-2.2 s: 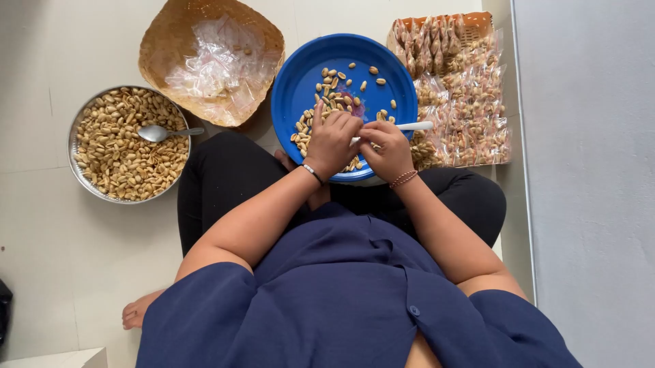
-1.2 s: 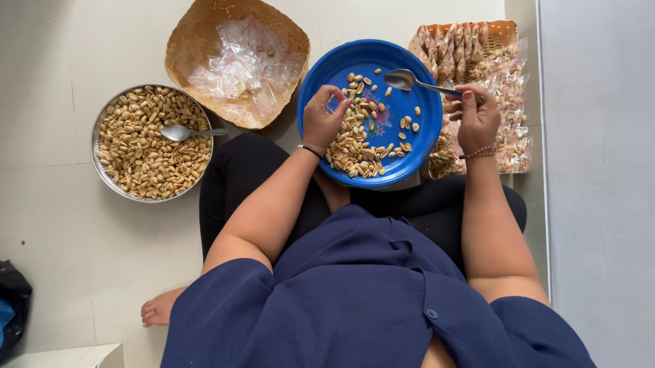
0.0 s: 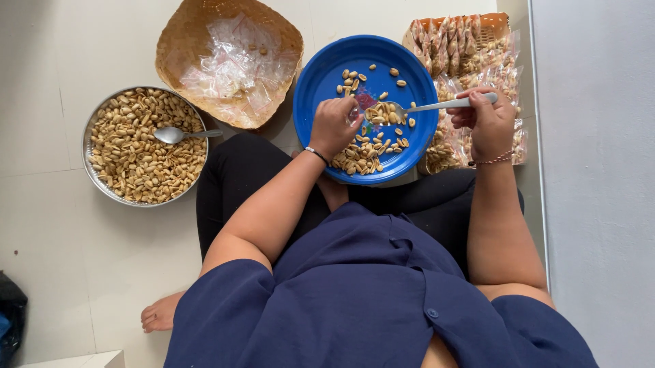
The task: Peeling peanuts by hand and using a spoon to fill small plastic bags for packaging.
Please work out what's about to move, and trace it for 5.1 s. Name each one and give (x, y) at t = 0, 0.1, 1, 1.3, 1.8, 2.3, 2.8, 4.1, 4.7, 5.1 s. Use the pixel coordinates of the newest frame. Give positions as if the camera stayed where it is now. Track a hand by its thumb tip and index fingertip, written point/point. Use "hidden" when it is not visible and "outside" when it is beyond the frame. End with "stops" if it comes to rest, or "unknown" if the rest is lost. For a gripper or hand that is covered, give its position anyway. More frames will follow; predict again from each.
metal spoon: (430, 106) (421, 106) (416, 105) (405, 113) (387, 122) (394, 121) (454, 118) (434, 112) (422, 117) (408, 124)
small clear plastic bag: (355, 114) (358, 115) (363, 117) (360, 118) (360, 121) (360, 118) (358, 116) (363, 118) (369, 122) (362, 124)
left hand: (364, 117)/(355, 112) (364, 116)/(357, 112) (371, 124)/(362, 111) (367, 125)/(361, 112) (368, 126)/(364, 115) (365, 121)/(361, 112) (369, 117)/(358, 114) (367, 124)/(373, 94) stops
right hand: (479, 91)/(467, 95) (465, 89)/(455, 94) (445, 93)/(434, 95) (427, 104)/(422, 102) (398, 119)/(395, 115) (416, 118)/(408, 115) (488, 101)/(481, 101) (474, 100)/(464, 102) (452, 113)/(443, 114) (435, 121)/(426, 119)

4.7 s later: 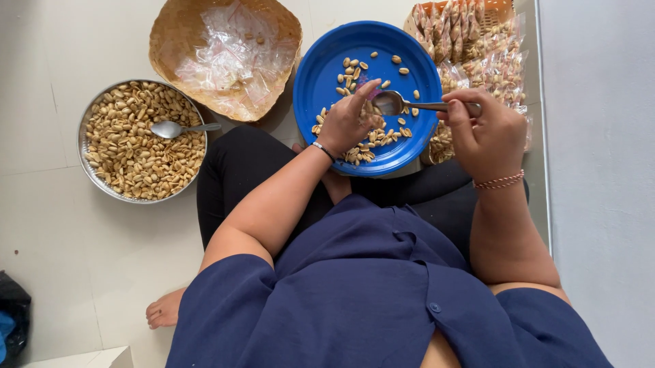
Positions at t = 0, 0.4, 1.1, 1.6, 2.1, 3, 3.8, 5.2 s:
metal spoon: (424, 106) (409, 114) (407, 116) (436, 104) (405, 124) (424, 103) (417, 123) (405, 108)
small clear plastic bag: (368, 112) (362, 115) (363, 115) (355, 107) (356, 107) (360, 110) (353, 106) (371, 104)
left hand: (373, 116)/(378, 81) (371, 116)/(373, 79) (371, 115)/(376, 79) (367, 109)/(363, 70) (367, 108)/(364, 70) (368, 113)/(370, 72) (359, 108)/(359, 67) (378, 117)/(378, 98)
right hand: (454, 100)/(445, 103) (437, 110)/(428, 108) (432, 115)/(423, 112) (479, 94)/(463, 98) (436, 111)/(427, 113) (466, 91)/(455, 94) (451, 122)/(445, 119) (381, 111)/(384, 103)

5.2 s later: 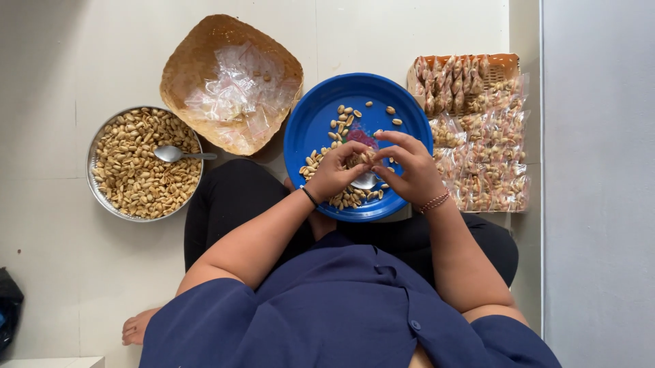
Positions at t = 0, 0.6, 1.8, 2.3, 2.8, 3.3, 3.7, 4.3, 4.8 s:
left hand: (370, 169)/(372, 152) (371, 169)/(373, 152) (366, 163)/(372, 163) (364, 165)/(369, 168) (367, 167)/(370, 159) (370, 172)/(369, 154) (373, 176)/(373, 155) (369, 173)/(368, 160) (364, 168)/(367, 159)
right hand: (372, 167)/(374, 160) (375, 164)/(377, 164) (381, 164)/(389, 159) (385, 169)/(385, 163) (377, 166)/(377, 166) (380, 164)/(381, 160) (378, 167)/(382, 159) (376, 168)/(378, 159) (376, 169)/(378, 162)

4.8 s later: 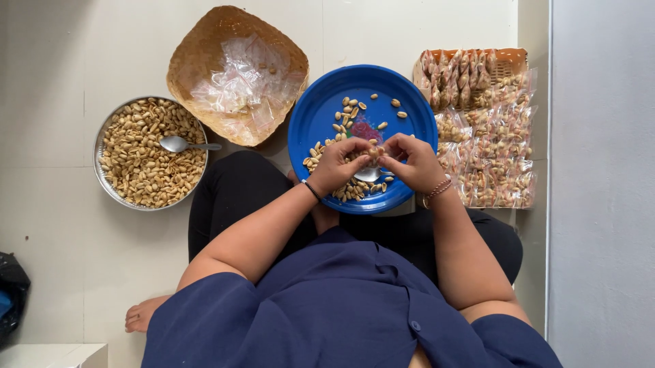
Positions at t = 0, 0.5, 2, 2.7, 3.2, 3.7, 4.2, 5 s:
small clear plastic bag: (372, 153) (372, 151) (382, 156) (543, 56) (527, 63) (521, 69) (526, 66) (528, 78)
left hand: (370, 159)/(373, 150) (372, 165)/(374, 143) (379, 167)/(381, 157) (375, 151)/(377, 134) (372, 147)/(374, 131) (368, 147)/(372, 134) (350, 124)/(351, 111) (273, 122)/(277, 117)
right hand: (382, 161)/(384, 154) (378, 162)/(383, 125) (378, 164)/(383, 149) (547, 65)/(548, 63) (536, 67)/(536, 67) (536, 69)/(531, 76) (531, 79)/(542, 67) (511, 146)/(511, 141)

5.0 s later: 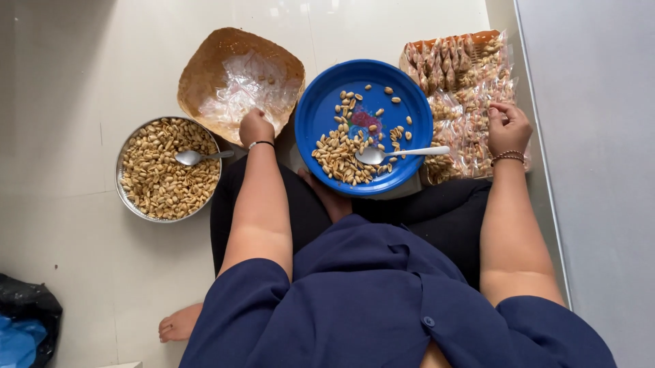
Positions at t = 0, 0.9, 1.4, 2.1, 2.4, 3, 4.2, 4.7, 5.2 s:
metal spoon: (402, 152) (402, 152) (402, 152) (402, 152) (402, 152) (402, 152) (402, 152) (396, 147) (385, 143)
small clear plastic bag: (252, 104) (251, 92) (357, 97) (373, 109) (367, 129) (361, 126) (360, 122) (326, 113) (326, 120)
left hand: (261, 121)/(265, 116) (244, 97)/(250, 96) (348, 99)/(351, 97) (372, 119)/(373, 119) (366, 119)/(368, 122) (370, 122)/(361, 118) (365, 140)/(359, 128) (342, 109)/(329, 112) (339, 118)/(329, 117)
right hand: (490, 109)/(490, 105) (515, 109)/(512, 103) (376, 111)/(371, 105) (373, 120)/(377, 125) (374, 121)/(376, 125) (369, 126)/(368, 122) (367, 140)/(353, 135) (423, 146)/(431, 139) (417, 122)/(408, 131)

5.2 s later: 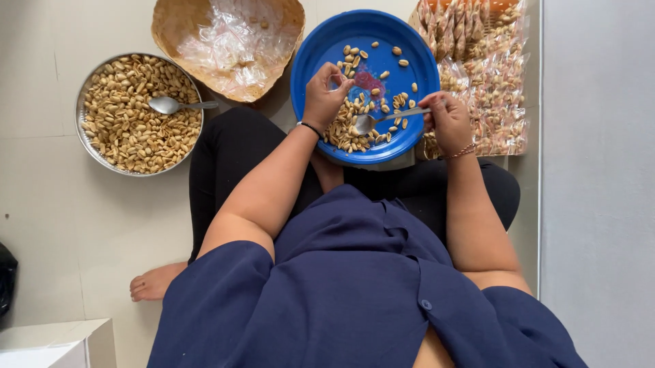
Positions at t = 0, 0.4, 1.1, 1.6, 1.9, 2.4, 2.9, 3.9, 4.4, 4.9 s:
metal spoon: (397, 116) (413, 126) (415, 100) (405, 90) (399, 88) (404, 85) (392, 94) (407, 101) (423, 98) (405, 92)
small clear plastic bag: (337, 84) (335, 84) (344, 84) (356, 91) (366, 93) (368, 94) (364, 96) (344, 88) (353, 93) (365, 96)
left hand: (351, 83)/(341, 81) (351, 84)/(340, 84) (355, 82)/(346, 79) (363, 88)/(358, 88) (369, 99)/(364, 89) (376, 101)/(365, 93) (366, 99)/(370, 89) (361, 81)/(349, 80) (370, 89)/(354, 87) (372, 104)/(366, 94)
right hand: (435, 96)/(424, 106) (454, 92)/(443, 110) (478, 89)/(458, 97) (471, 74)/(450, 85) (429, 74)/(419, 86) (445, 68)/(436, 86) (422, 90)/(415, 97) (453, 89)/(436, 96) (489, 86)/(467, 93) (455, 75)/(440, 88)

